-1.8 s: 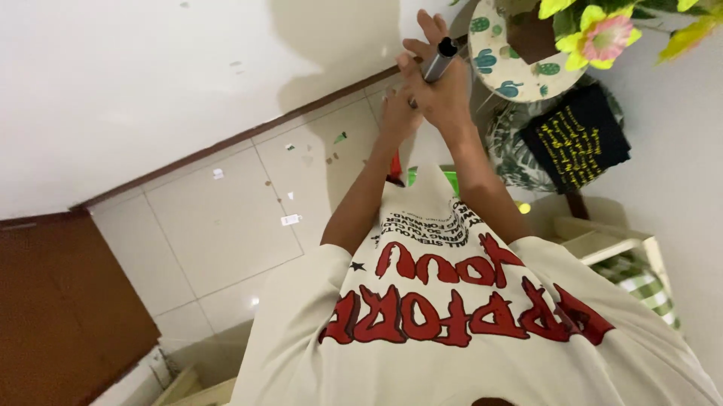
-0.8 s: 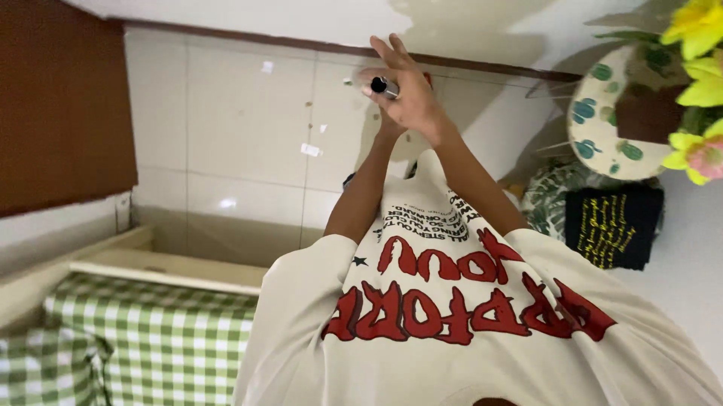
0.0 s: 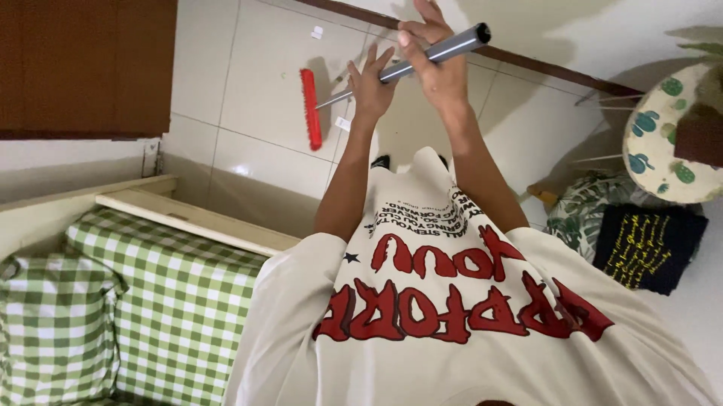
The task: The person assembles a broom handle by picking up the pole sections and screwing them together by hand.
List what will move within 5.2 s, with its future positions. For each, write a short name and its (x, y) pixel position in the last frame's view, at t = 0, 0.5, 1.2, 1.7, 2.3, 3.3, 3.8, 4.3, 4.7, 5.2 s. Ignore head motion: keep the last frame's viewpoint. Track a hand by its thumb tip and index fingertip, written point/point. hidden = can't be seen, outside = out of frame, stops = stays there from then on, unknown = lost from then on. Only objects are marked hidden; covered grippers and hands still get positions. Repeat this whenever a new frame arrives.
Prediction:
red broom with grey handle: (386, 76) (480, 72) (358, 72) (273, 88) (364, 82) (348, 56) (218, 88) (235, 97) (285, 77) (234, 84)
left hand: (397, 79)/(392, 49) (480, 81)/(472, 52) (399, 81)/(375, 47) (295, 87)/(283, 67) (383, 84)/(380, 68) (380, 63)/(362, 39) (250, 85)/(246, 70) (267, 92)/(259, 75) (316, 82)/(315, 63) (276, 85)/(257, 61)
right hand: (402, 39)/(403, 25) (476, 49)/(480, 32) (328, 72)/(328, 56) (236, 74)/(238, 63) (342, 51)/(351, 39) (308, 47)/(315, 35) (157, 73)/(168, 35) (185, 77)/(194, 63) (220, 60)/(228, 44) (180, 90)/(178, 72)

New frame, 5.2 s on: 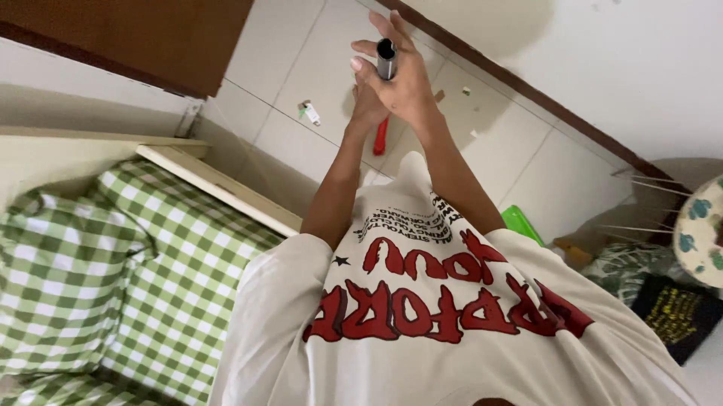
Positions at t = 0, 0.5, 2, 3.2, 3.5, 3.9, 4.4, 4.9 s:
red broom with grey handle: (386, 74) (329, 100) (330, 93) (480, 97) (548, 125) (608, 170) (587, 244) (546, 297)
left hand: (413, 86)/(396, 57) (344, 102)/(340, 80) (351, 95)/(337, 70) (473, 108)/(479, 93) (533, 138)/(545, 115) (575, 177)/(601, 163) (557, 244)/(568, 248) (510, 282)/(507, 292)
right hand: (356, 66)/(357, 48) (314, 85)/(322, 72) (294, 75)/(300, 53) (486, 61)/(518, 39) (574, 94)/(624, 85) (665, 139)/(694, 155) (660, 249)/(658, 259) (617, 317)/(605, 325)

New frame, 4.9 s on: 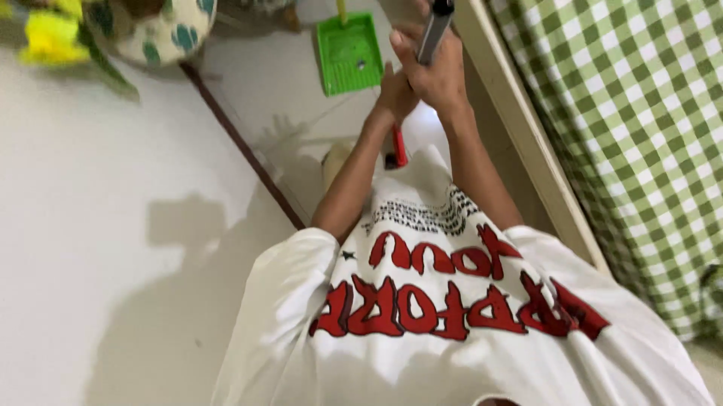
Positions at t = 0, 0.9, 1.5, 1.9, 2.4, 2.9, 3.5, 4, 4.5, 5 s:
red broom with grey handle: (420, 65) (446, 167) (444, 191) (398, 96) (363, 30) (367, 13) (375, 31) (408, 72) (445, 146) (485, 207)
green dustpan with yellow handle: (349, 53) (349, 53) (349, 53) (349, 53) (349, 53) (343, 41) (351, 38) (368, 50) (423, 113) (454, 169)
left hand: (428, 82)/(432, 66) (441, 178)/(457, 180) (441, 193)/(453, 191) (400, 124)/(417, 111) (340, 52)/(344, 30) outside (345, 3)/outside (389, 36)/(398, 18) (432, 99)/(447, 87) (482, 155)/(495, 145)
right hand: (395, 40)/(402, 25) (485, 147)/(494, 150) (464, 165)/(475, 168) (391, 73)/(416, 61) outside outside (366, 5)/outside (413, 58)/(425, 53) (450, 129)/(469, 133) (496, 194)/(508, 199)

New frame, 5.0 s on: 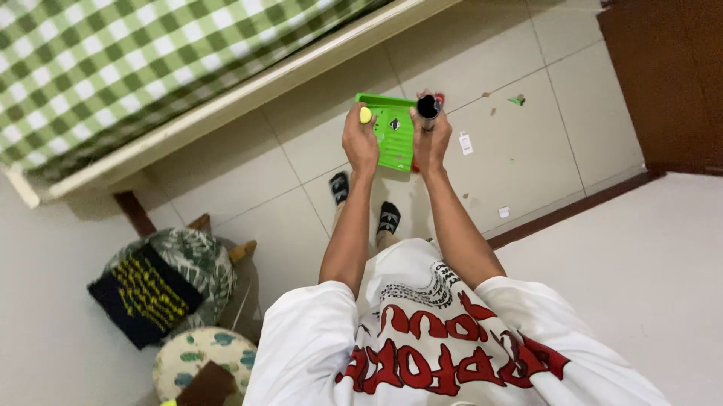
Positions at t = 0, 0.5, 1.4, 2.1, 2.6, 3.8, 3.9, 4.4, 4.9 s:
red broom with grey handle: (428, 122) (408, 91) (389, 110) (462, 170) (483, 174) (453, 168) (472, 186) (528, 275) (542, 290)
green dustpan with yellow handle: (385, 131) (389, 108) (382, 106) (382, 114) stops
left hand: (369, 118)/(360, 104) (377, 90)/(371, 74) (369, 99)/(356, 74) (475, 195)/(506, 168) (532, 199)/(526, 170) (488, 198)/(481, 181) (507, 223)/(498, 207) (558, 318)/(558, 311) (586, 337)/(591, 330)
right hand: (414, 109)/(423, 94) (404, 74)/(414, 63) (391, 96)/(395, 90) (448, 161)/(458, 150) (446, 165)/(462, 161) (426, 149)/(450, 142) (440, 162)/(467, 153) (481, 230)/(518, 239) (535, 268)/(549, 270)

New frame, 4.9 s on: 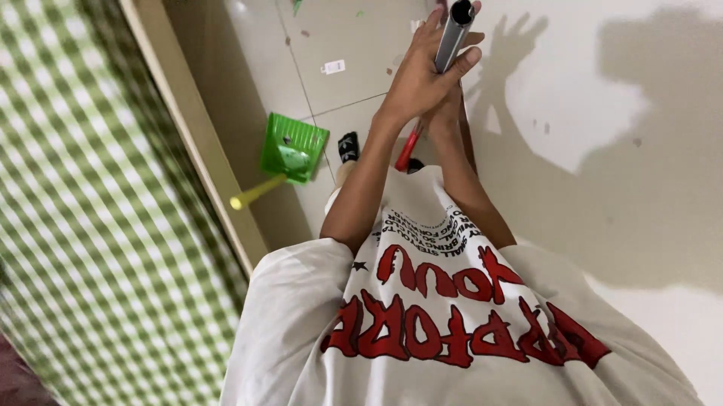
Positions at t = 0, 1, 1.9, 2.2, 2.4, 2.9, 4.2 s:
red broom with grey handle: (438, 74) (467, 171) (403, 112) (430, 126) (471, 129) (447, 109) (467, 93)
left hand: (479, 56)/(481, 39) (502, 188)/(510, 161) (433, 134)/(436, 116) (479, 158)/(488, 138) (513, 159)/(511, 145) (484, 110)/(476, 61) (512, 120)/(516, 82)
right hand: (423, 65)/(433, 44) (447, 162)/(472, 156) (378, 98)/(395, 84) (394, 103)/(424, 78) (421, 112)/(443, 88) (434, 113)/(444, 106) (426, 78)/(459, 41)

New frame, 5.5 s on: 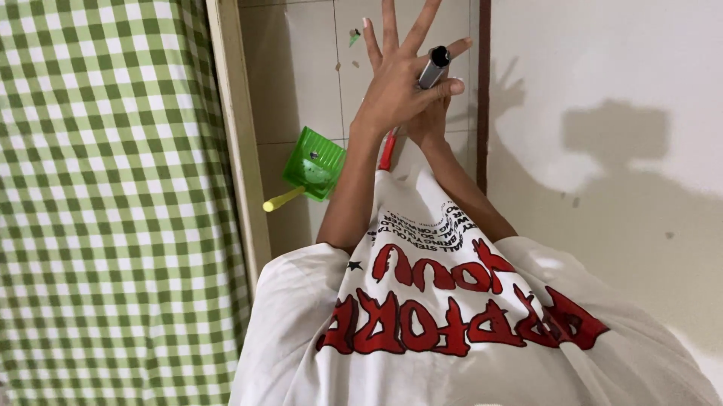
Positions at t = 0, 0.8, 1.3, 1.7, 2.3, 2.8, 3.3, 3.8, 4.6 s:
red broom with grey handle: (423, 86) (447, 99) (375, 94) (374, 109) (439, 134) (403, 115) (329, 139) (341, 96) (366, 32)
left hand: (465, 89)/(466, 51) (482, 69)/(469, 43) (399, 71)/(384, 38) (400, 79)/(381, 49) (469, 111)/(453, 89) (423, 101)/(411, 78) (325, 125)/(308, 107) (364, 68)/(341, 48) outside
right hand: (391, 92)/(412, 61) (427, 102)/(428, 87) (362, 98)/(366, 67) (351, 114)/(354, 88) (417, 148)/(413, 120) (397, 116)/(393, 99) (327, 134)/(320, 122) (331, 122)/(319, 93) (358, 32)/(356, 26)

